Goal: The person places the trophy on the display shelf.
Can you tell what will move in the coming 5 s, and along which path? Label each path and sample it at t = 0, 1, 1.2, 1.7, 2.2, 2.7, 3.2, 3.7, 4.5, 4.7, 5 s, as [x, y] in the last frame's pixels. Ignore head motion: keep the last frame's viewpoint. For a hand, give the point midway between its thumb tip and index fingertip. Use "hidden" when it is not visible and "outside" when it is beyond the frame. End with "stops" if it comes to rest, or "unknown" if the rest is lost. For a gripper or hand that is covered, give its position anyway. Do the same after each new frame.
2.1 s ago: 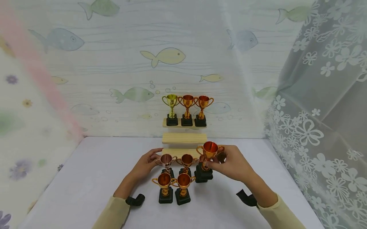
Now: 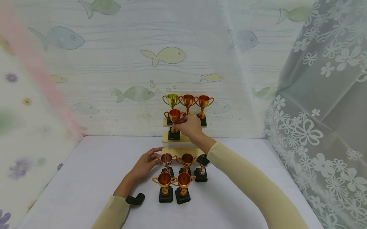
right hand: [172, 125] [170, 128] [169, 128] [174, 127] [187, 132] [196, 141] [207, 151] [205, 161] [200, 168] stops

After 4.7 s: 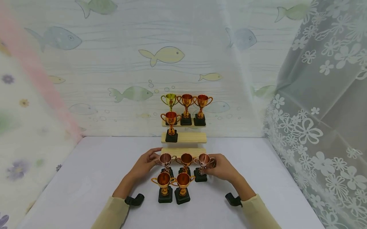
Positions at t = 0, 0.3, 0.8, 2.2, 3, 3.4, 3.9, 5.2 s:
rose-gold trophy: [202, 167] [202, 167] [203, 166] [204, 146] [198, 134] [193, 129] [189, 127] [186, 126]
right hand: [200, 168] [199, 168] [200, 167] [202, 148] [196, 137] [190, 132] [187, 128] [184, 126]

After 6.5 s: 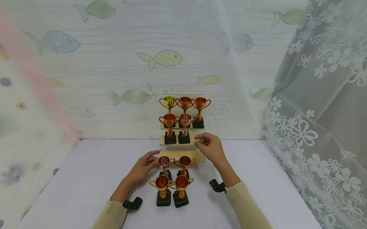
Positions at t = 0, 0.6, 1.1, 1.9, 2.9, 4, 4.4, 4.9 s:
dark orange-gold trophy: [184, 169] [184, 169] [184, 169] [184, 169] [187, 164] [198, 148] [200, 140] [202, 134]
right hand: [193, 141] [192, 154] [186, 168] [181, 170] [186, 168] [196, 151] [199, 143] [199, 136]

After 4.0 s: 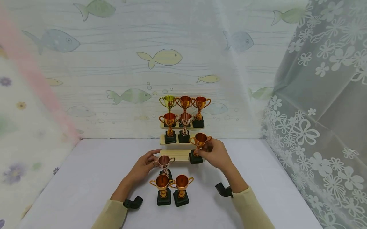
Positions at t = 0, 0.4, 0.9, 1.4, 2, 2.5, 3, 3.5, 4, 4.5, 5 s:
dark orange-gold trophy: [198, 148] [200, 139] [202, 133] [201, 130] [201, 129] stops
right hand: [196, 150] [200, 142] [200, 135] [198, 132] [198, 130] [197, 129] [199, 130] [201, 140] [197, 152] [191, 168] [185, 186]

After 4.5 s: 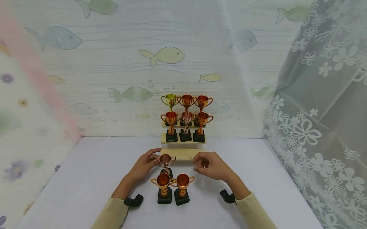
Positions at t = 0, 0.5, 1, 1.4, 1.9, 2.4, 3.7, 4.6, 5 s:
orange-gold trophy: [182, 188] [182, 188] [183, 188] [182, 188] [183, 188] [185, 185] [188, 163] [182, 145] [176, 142]
right hand: [192, 167] [186, 185] [181, 189] [181, 189] [180, 188] [183, 185] [186, 164] [181, 146] [175, 145]

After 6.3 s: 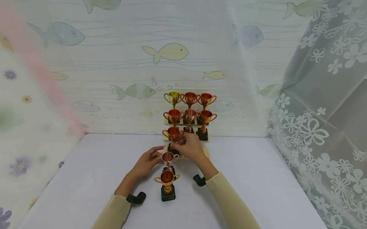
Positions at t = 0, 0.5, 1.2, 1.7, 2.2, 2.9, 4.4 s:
rose-gold trophy: [169, 165] [169, 165] [169, 165] [169, 165] [168, 164] [171, 163] [186, 151]
right hand: [172, 143] [177, 146] [174, 160] [169, 168] [168, 168] [169, 167] [185, 154]

